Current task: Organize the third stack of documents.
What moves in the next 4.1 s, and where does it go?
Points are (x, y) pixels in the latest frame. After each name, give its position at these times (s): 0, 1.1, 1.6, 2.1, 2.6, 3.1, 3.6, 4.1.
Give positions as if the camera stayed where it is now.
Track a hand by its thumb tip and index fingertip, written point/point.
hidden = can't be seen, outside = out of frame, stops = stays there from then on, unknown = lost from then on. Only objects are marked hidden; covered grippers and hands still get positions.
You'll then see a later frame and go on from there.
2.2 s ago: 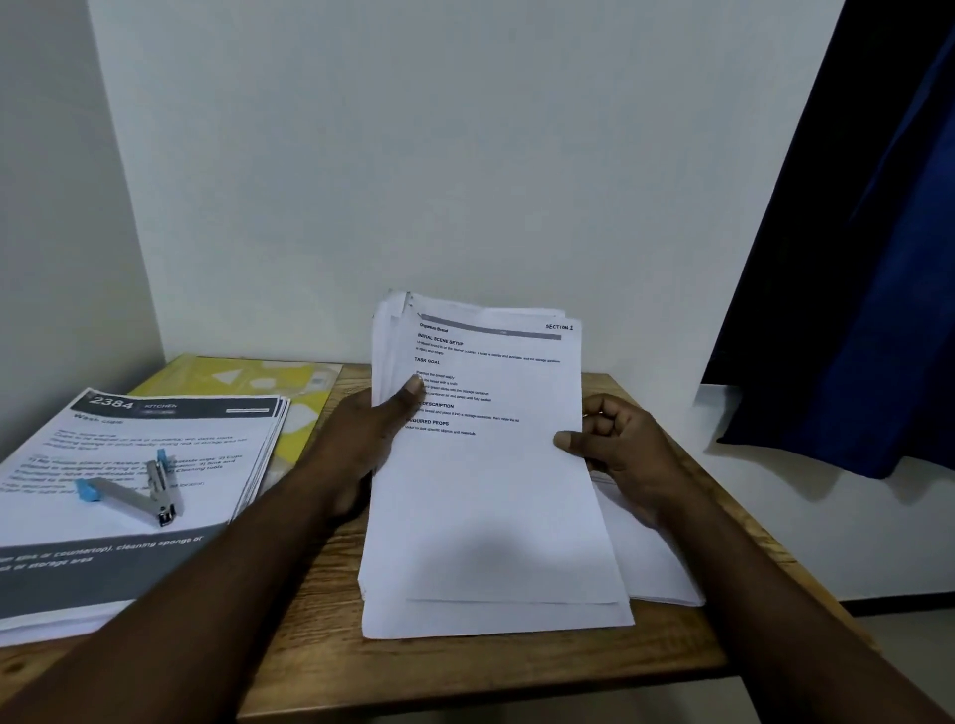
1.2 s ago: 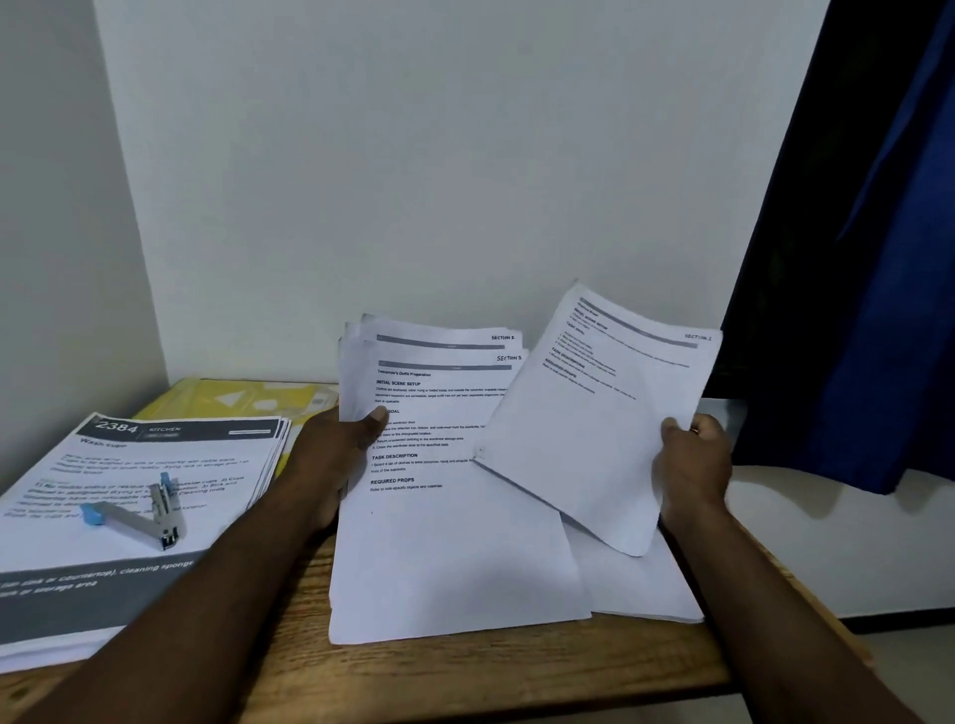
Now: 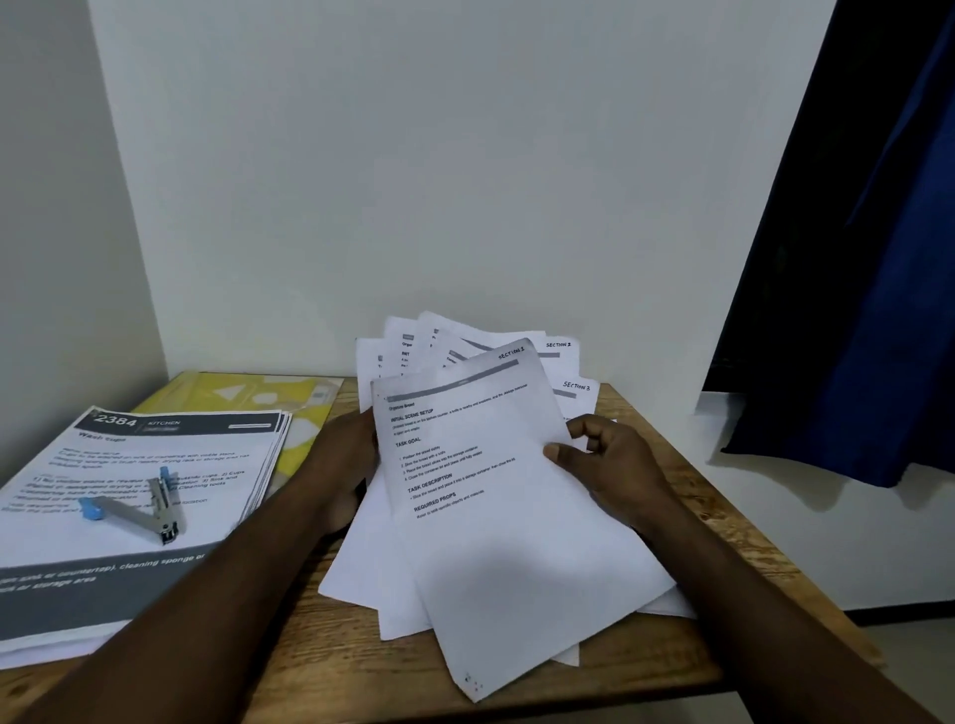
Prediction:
bundle of printed white sheets: (485, 500) (495, 493) (467, 479) (395, 445) (332, 407) (338, 409) (345, 398) (344, 391)
printed white sheet: (576, 397) (589, 400) (589, 449) (615, 501) (567, 512) stops
left hand: (405, 415)/(416, 425) (417, 427)/(423, 413) (389, 419)/(388, 410) (305, 388)/(304, 395) (230, 382)/(225, 390) (243, 381)/(233, 388) (256, 367)/(246, 372) (250, 357)/(243, 368)
right hand: (540, 443)/(558, 439) (579, 425)/(612, 399) (633, 399)/(631, 403) (665, 426)/(672, 449) (628, 456)/(647, 434) (590, 467)/(613, 449) stops

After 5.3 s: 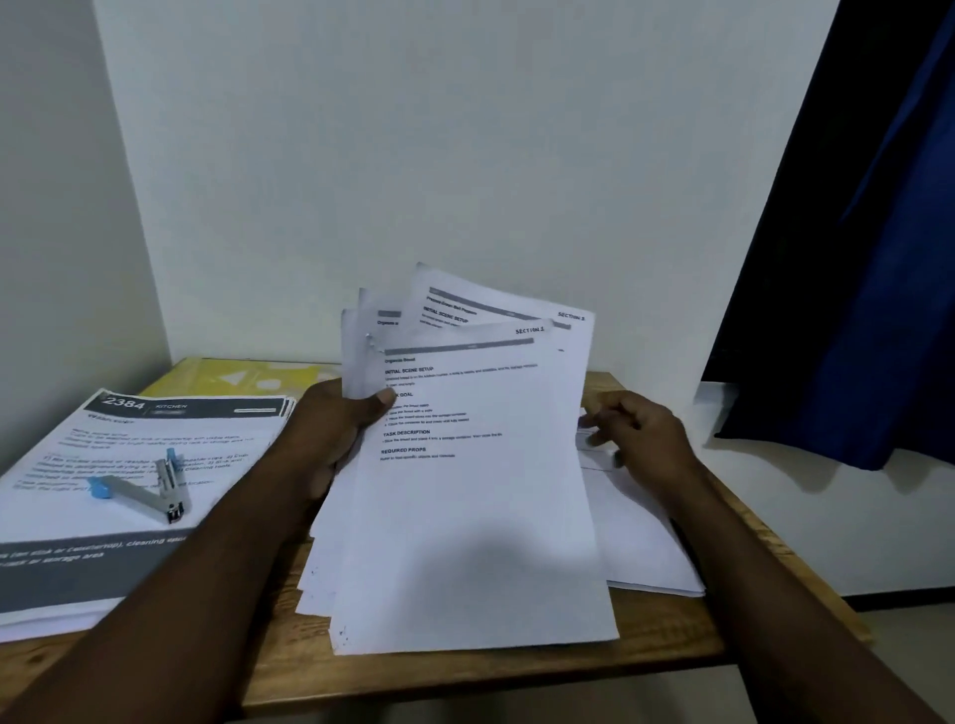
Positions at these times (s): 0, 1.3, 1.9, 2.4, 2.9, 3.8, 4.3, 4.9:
bundle of printed white sheets: (463, 470) (461, 489) (444, 478) (411, 450) (348, 398) (415, 468) (446, 498) (468, 514)
printed white sheet: (507, 306) (588, 422) (616, 446) (613, 469) (603, 474) (600, 493) (683, 561) (683, 561)
printed white sheet: hidden (434, 332) (431, 332) (386, 301) (280, 273) (402, 314) (458, 330) (518, 367)
left hand: (390, 399)/(394, 391) (394, 416)/(400, 399) (375, 410)/(379, 385) (340, 386)/(334, 364) (269, 365)/(255, 356) (354, 390)/(350, 373) (393, 409)/(399, 386) (422, 431)/(437, 412)
right hand: (598, 411)/(591, 416) (620, 391)/(615, 400) (656, 412)/(670, 401) (649, 425)/(661, 410) (640, 428)/(653, 412) (623, 446)/(649, 435) (600, 407)/(620, 428) (584, 412)/(592, 401)

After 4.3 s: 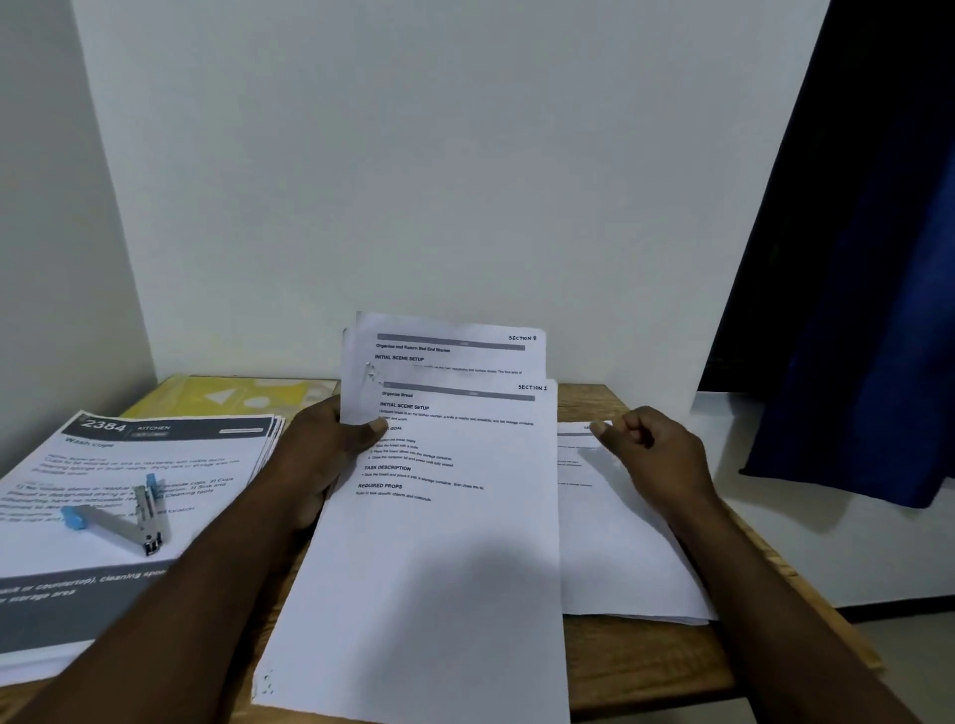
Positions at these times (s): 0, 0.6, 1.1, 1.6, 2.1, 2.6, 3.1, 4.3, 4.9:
bundle of printed white sheets: (440, 522) (463, 539) (465, 539) (431, 533) (423, 511) (421, 515) (421, 517) (319, 414) (287, 476)
printed white sheet: (451, 348) (513, 385) (526, 388) (581, 453) (602, 456) (595, 450) (593, 453) (555, 476) (443, 526)
left hand: (384, 430)/(391, 406) (415, 453)/(430, 432) (411, 452)/(428, 434) (389, 441)/(402, 415) (365, 434)/(372, 410) (364, 438)/(372, 411) (366, 436)/(373, 411) (220, 402)/(217, 396) (195, 431)/(198, 412)
right hand: (596, 424)/(618, 446) (581, 431)/(589, 420) (592, 425)/(592, 417) (602, 426)/(614, 415) (642, 425)/(667, 414) (627, 424)/(644, 412) (625, 425)/(642, 412) (600, 436)/(621, 416) (451, 461)/(477, 441)

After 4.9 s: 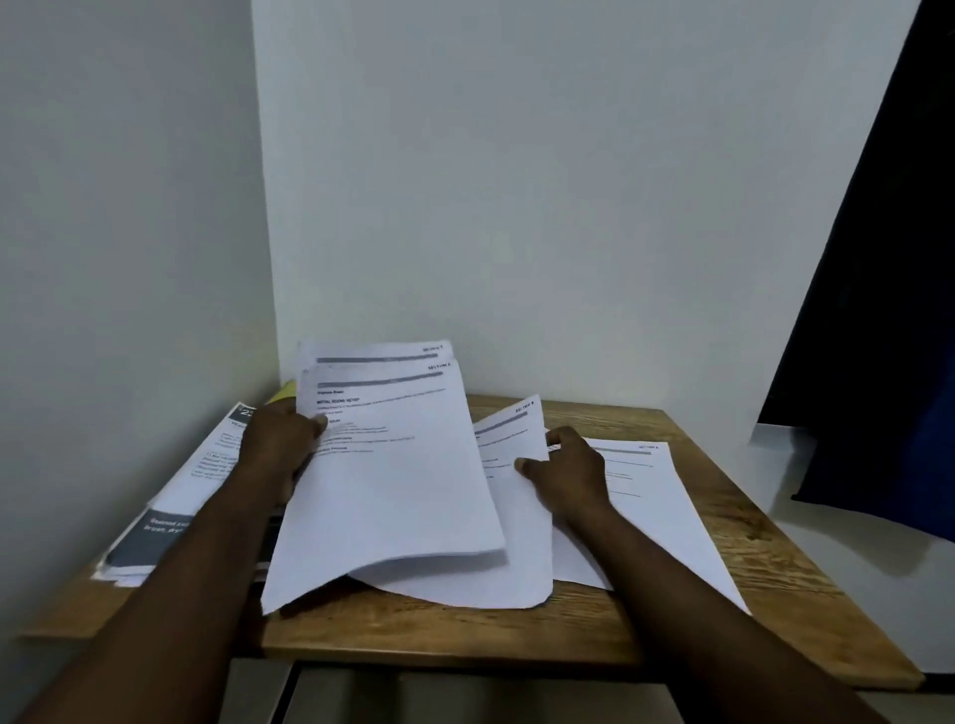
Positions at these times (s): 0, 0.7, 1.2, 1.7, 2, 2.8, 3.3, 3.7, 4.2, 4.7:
bundle of printed white sheets: (388, 463) (428, 519) (356, 494) (385, 505) (425, 500) (638, 521) (628, 522) (627, 521) (643, 527) (659, 446)
printed white sheet: hidden (428, 379) (499, 524) (501, 520) (536, 473) stops
left hand: (326, 421)/(328, 407) (367, 439)/(373, 428) (297, 426)/(300, 413) (330, 427)/(337, 421) (378, 416)/(386, 408) (583, 438)/(571, 443) (578, 452)/(550, 431) (582, 464)/(556, 449) (600, 462)/(592, 436) (627, 404)/(626, 388)
right hand: (519, 461)/(541, 447) (495, 447)/(492, 437) (542, 446)/(555, 455) (510, 449)/(542, 439) (598, 436)/(614, 440) (676, 482)/(709, 482) (671, 510)/(685, 469) (663, 519)/(678, 482) (681, 524)/(703, 489) (693, 453)/(705, 430)

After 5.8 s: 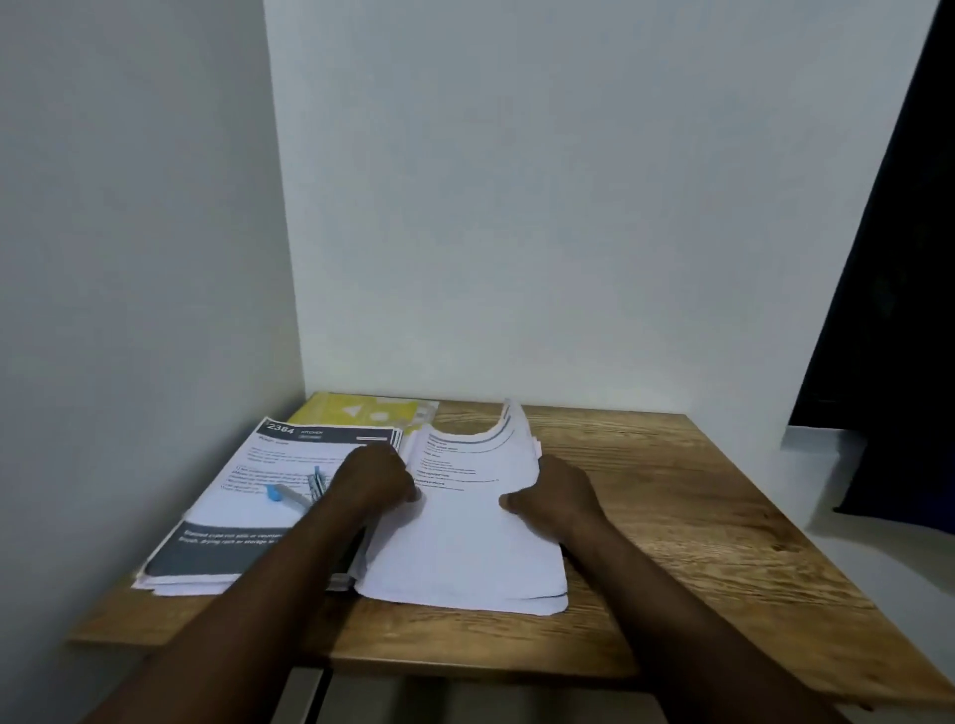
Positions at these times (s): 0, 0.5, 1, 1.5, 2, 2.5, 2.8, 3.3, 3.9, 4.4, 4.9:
bundle of printed white sheets: (466, 515) (468, 526) (497, 526) (551, 372) (563, 374) (556, 385) (573, 364) (559, 382) (564, 381) (571, 384) (564, 388)
left hand: (418, 497)/(399, 480) (426, 493)/(408, 472) (449, 490)/(440, 476) (512, 367)/(506, 358) (530, 415)/(519, 419) (529, 417)/(513, 420) (527, 406)/(512, 402) (522, 411)/(517, 415) (522, 408)/(521, 412) (533, 408)/(527, 415) (526, 411)/(523, 417)
right hand: (501, 502)/(522, 485) (511, 514)/(536, 499) (531, 498)/(547, 487) (591, 367)/(603, 359) (585, 427)/(596, 431) (579, 431)/(587, 430) (586, 417)/(595, 415) (581, 426)/(591, 428) (587, 419)/(594, 425) stops

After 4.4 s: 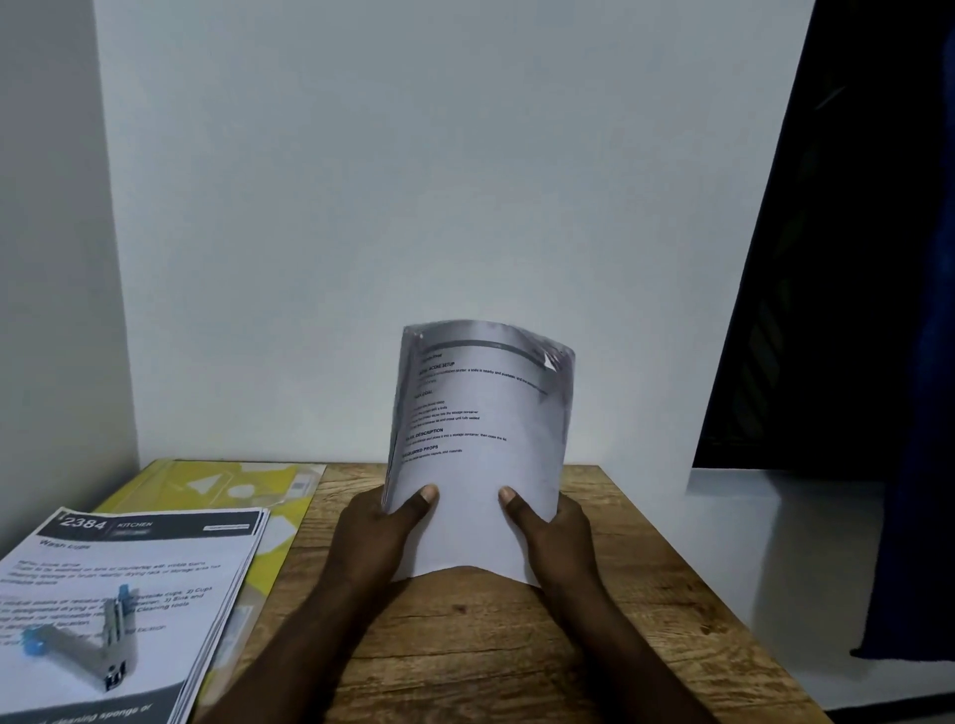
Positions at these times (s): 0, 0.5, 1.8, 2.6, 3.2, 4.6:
bundle of printed white sheets: (480, 448) (473, 452) (420, 561) (406, 672) (402, 660) (439, 580)
left hand: (436, 481)/(429, 487) (427, 484)/(425, 489) (363, 522)/(372, 507) (304, 493)/(298, 539) (290, 516)/(303, 532) (330, 704)/(340, 664)
right hand: (505, 487)/(513, 492) (508, 492)/(511, 491) (486, 501)/(462, 508) (471, 498)/(456, 503) (464, 508)/(443, 534) (486, 517)/(491, 499)

